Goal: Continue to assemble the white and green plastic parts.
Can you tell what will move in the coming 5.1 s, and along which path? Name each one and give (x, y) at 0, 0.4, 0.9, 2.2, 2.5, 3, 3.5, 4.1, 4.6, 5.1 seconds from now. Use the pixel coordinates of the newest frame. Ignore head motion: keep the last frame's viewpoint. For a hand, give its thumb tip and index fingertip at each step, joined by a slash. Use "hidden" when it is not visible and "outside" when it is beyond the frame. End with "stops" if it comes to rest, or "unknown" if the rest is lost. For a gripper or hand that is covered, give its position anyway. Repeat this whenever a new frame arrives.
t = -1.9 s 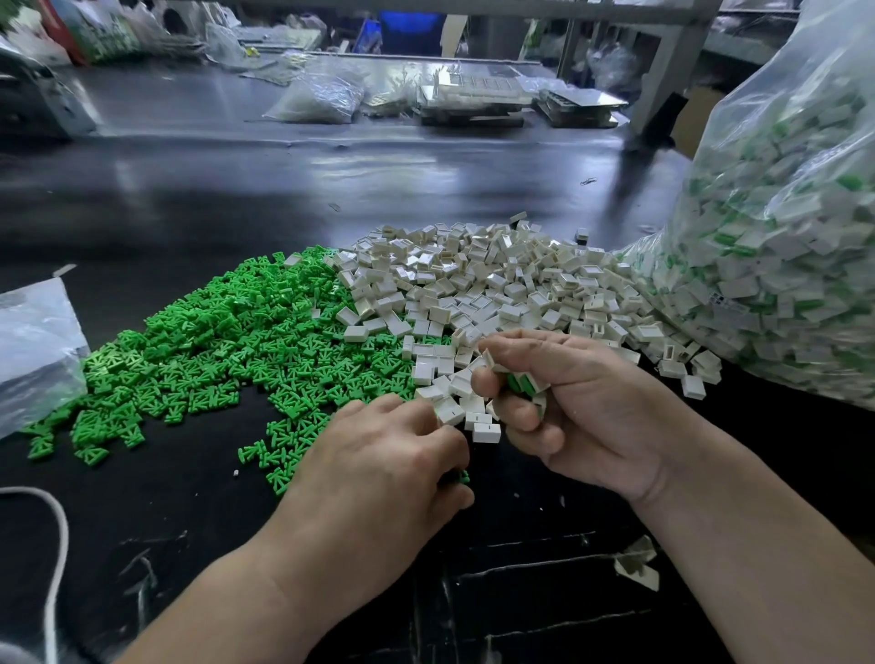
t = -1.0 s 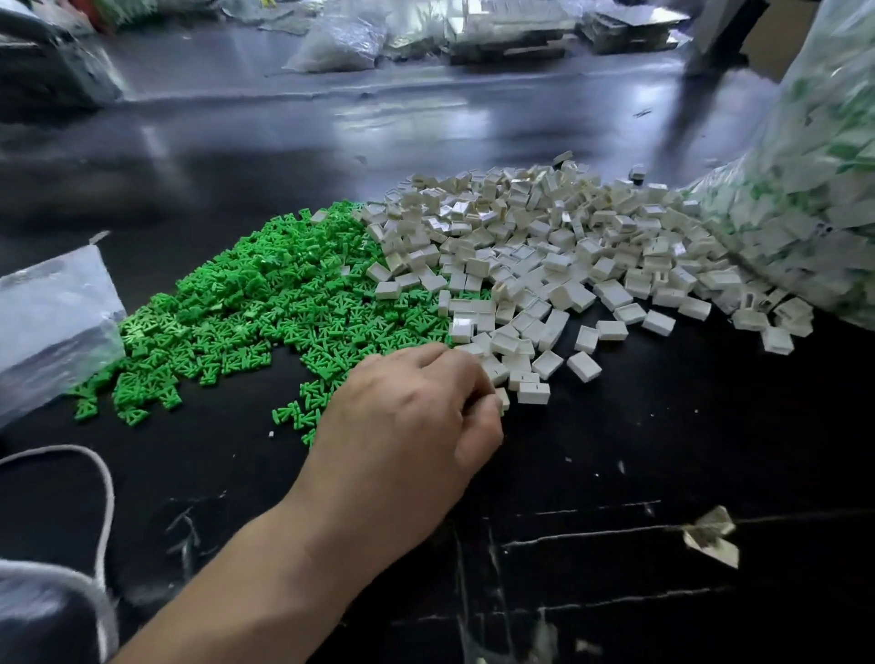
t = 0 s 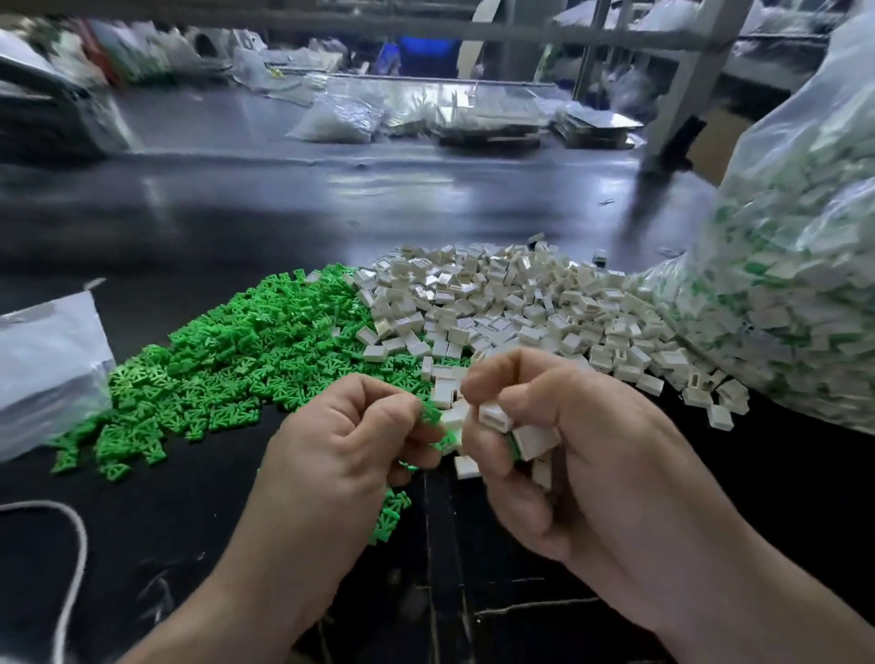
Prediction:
handful of assembled white and green parts: (533, 444) (511, 457) (508, 465) hidden (516, 474) (517, 459) (517, 463) hidden hidden hidden
green plastic clip: (429, 412) (415, 384) (437, 400) hidden hidden hidden hidden hidden hidden hidden
white plastic housing: (495, 418) (466, 401) (451, 406) hidden hidden (473, 423) (485, 440) hidden hidden hidden
left hand: (409, 391)/(427, 409) (399, 387)/(415, 360) (428, 403)/(438, 393) (476, 447)/(483, 409) (481, 424)/(479, 407) (464, 410)/(473, 401) (474, 435)/(478, 420) (452, 470)/(432, 417) (436, 444)/(428, 452) (404, 419)/(417, 418)
right hand: (492, 416)/(460, 408) (453, 411)/(442, 385) (450, 411)/(431, 415) (458, 422)/(418, 447) (458, 418)/(418, 451) (462, 401)/(471, 463) (463, 422)/(463, 446) (439, 453)/(446, 427) (431, 462)/(447, 443) (471, 450)/(460, 460)

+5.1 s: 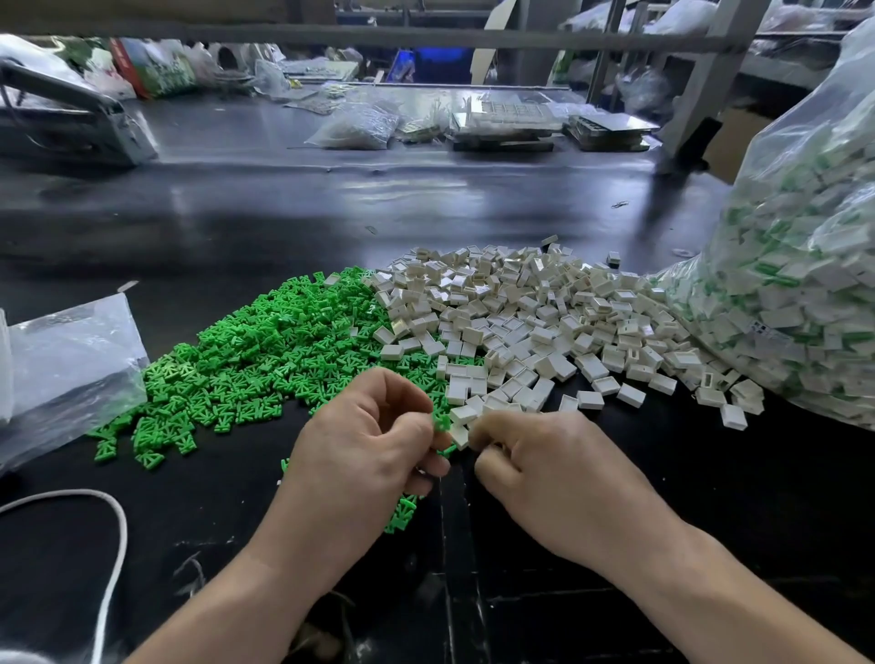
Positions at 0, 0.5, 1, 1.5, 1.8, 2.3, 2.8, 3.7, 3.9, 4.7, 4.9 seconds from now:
handful of assembled white and green parts: hidden (536, 453) (539, 455) (533, 455) (530, 455) (524, 454) (531, 470) (528, 461) (565, 414) hidden hidden
green plastic clip: (440, 422) (454, 391) (449, 389) (456, 401) (460, 406) (459, 409) (461, 408) (464, 405) (527, 365) hidden hidden
white plastic housing: hidden (475, 402) (480, 407) (467, 417) (468, 411) (474, 409) (471, 429) (472, 408) (538, 379) hidden hidden
left hand: (421, 415)/(434, 414) (449, 402)/(454, 384) (436, 403)/(452, 379) (451, 411)/(462, 389) (457, 416)/(465, 393) (459, 393)/(477, 389) (467, 415)/(491, 412) (474, 399)/(491, 394) (427, 383)/(446, 374) (472, 458)/(432, 421) (456, 464)/(437, 456)
right hand: (485, 446)/(475, 456) (483, 406)/(459, 399) (468, 422)/(493, 415) (459, 423)/(432, 411) (458, 420)/(443, 438) (469, 409)/(480, 447) (473, 427)/(472, 455) (471, 405)/(468, 452) (531, 372)/(530, 385) (491, 439)/(509, 421) (489, 436)/(516, 423)

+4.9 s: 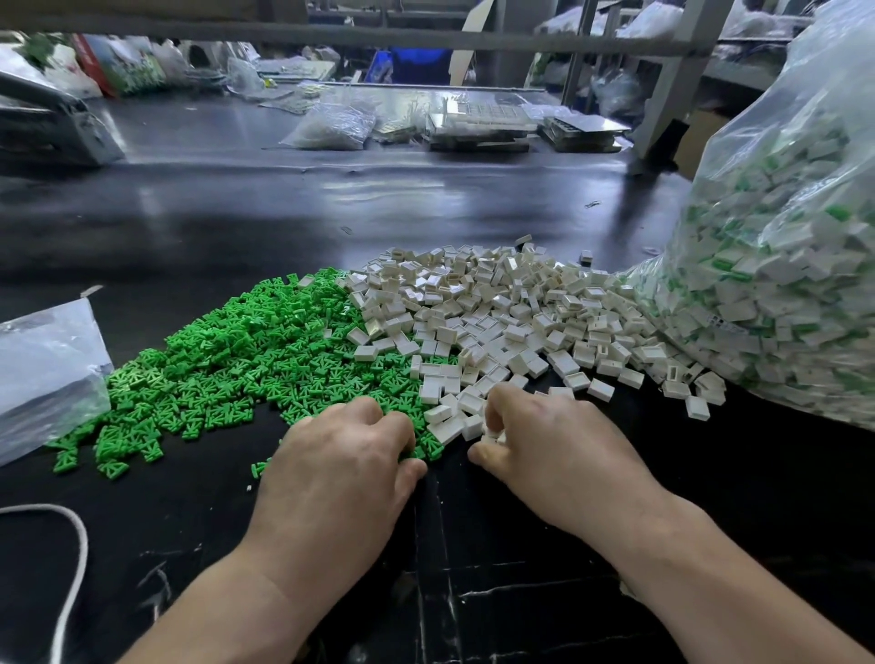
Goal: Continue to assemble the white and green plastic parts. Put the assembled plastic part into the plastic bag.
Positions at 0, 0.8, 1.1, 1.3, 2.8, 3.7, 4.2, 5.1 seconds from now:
handful of assembled white and green parts: hidden (508, 451) (508, 436) (508, 446) (493, 445) (491, 464) (486, 469) (568, 360)
green plastic clip: hidden hidden (413, 403) (416, 403) (430, 402) (427, 415) (475, 384) (553, 333)
white plastic housing: (494, 437) (455, 410) (466, 404) (456, 405) (447, 403) (435, 415) (484, 385) (565, 334)
left hand: (429, 463)/(411, 455) (425, 408)/(426, 390) (412, 398)/(416, 390) (409, 398)/(416, 391) (418, 409)/(428, 397) (429, 392)/(457, 400) (434, 411)/(440, 417) (450, 451)/(456, 415)
right hand: (462, 434)/(489, 420) (449, 393)/(440, 399) (465, 389)/(438, 389) (449, 424)/(429, 401) (449, 385)/(454, 421) (439, 396)/(420, 440) (432, 400)/(420, 452) (557, 310)/(552, 331)

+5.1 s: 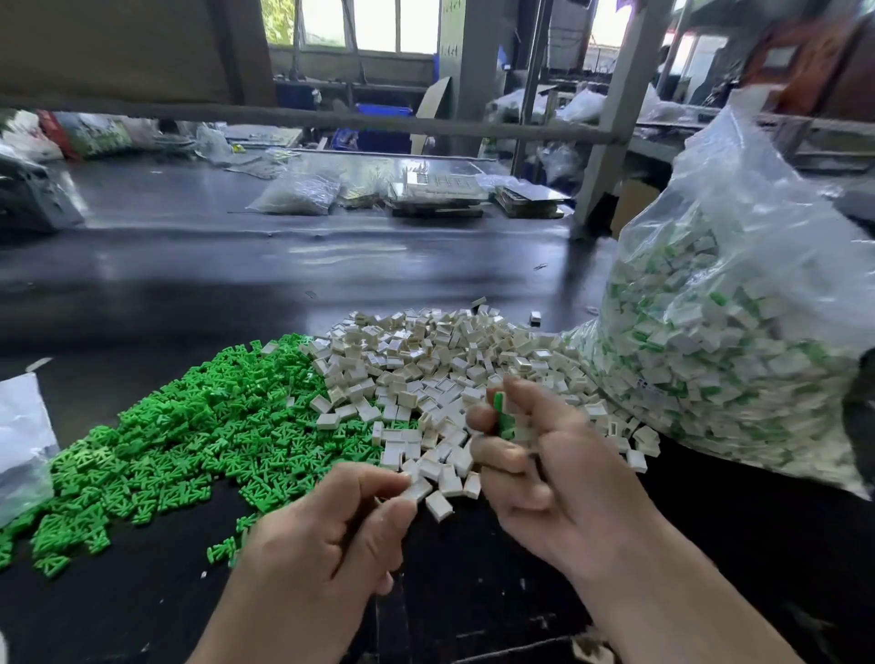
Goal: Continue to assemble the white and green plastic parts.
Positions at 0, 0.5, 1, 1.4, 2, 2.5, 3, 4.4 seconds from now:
white plastic housing: (384, 548) (384, 548) (384, 548) (384, 548) (393, 519) (402, 492) (402, 486) (402, 477)
left hand: (404, 526)/(411, 489) (437, 529)/(436, 515) (353, 498)/(315, 510) (353, 662)/(286, 570) (294, 503)/(311, 500) (361, 518)/(373, 474) (378, 492)/(364, 486) (373, 478)/(385, 486)
right hand: (501, 382)/(498, 401) outside (642, 287)/(618, 288) (338, 565)/(391, 522) (430, 506)/(404, 498) (395, 498)/(384, 484) (390, 505)/(379, 480) (402, 480)/(382, 494)

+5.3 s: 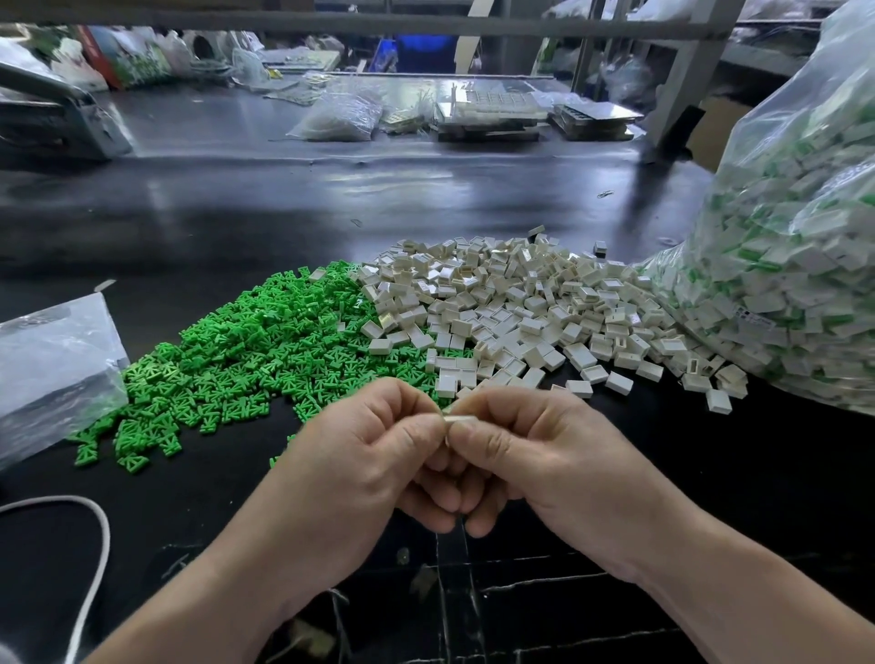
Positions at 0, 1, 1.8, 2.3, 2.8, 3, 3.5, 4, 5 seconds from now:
green plastic clip: hidden hidden hidden hidden hidden hidden (414, 401) (446, 402) (453, 408)
white plastic housing: hidden hidden hidden (496, 434) (502, 432) (503, 439) (491, 423) (473, 400) (480, 418)
left hand: (434, 416)/(445, 447) (391, 352)/(486, 458) (477, 435)/(468, 415) (457, 493)/(403, 430) (424, 451)/(422, 433) (423, 437)/(417, 427) (400, 405)/(413, 397) (434, 405)/(444, 403) (452, 412)/(449, 411)
right hand: (449, 423)/(438, 454) (391, 467)/(368, 496) (457, 404)/(456, 450) (457, 448)/(463, 400) (467, 430)/(484, 399) (477, 432)/(500, 425) (499, 426)/(492, 445) (457, 407)/(458, 406) (477, 400)/(451, 404)

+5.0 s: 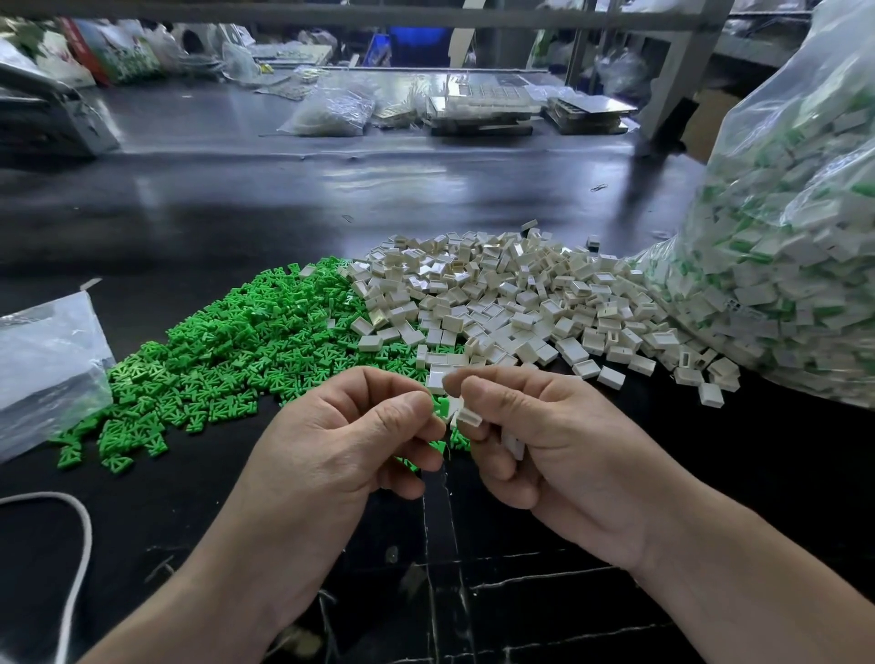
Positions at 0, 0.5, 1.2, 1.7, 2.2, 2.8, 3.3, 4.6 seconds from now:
white plastic housing: (466, 415) (452, 400) (442, 405) (444, 402) (443, 414) hidden hidden hidden
green plastic clip: (459, 440) (459, 440) hidden hidden hidden hidden hidden (437, 452)
left hand: (438, 409)/(436, 408) (425, 404)/(429, 398) (429, 401)/(446, 417) (433, 401)/(450, 413) (434, 399)/(440, 429) (373, 345)/(472, 451) (462, 430)/(457, 398) (436, 454)/(431, 451)
right hand: (464, 397)/(438, 401) (453, 400)/(448, 404) (446, 398)/(437, 433) (444, 393)/(429, 417) (439, 391)/(440, 438) (368, 484)/(339, 500) (446, 400)/(456, 445) (457, 419)/(462, 418)

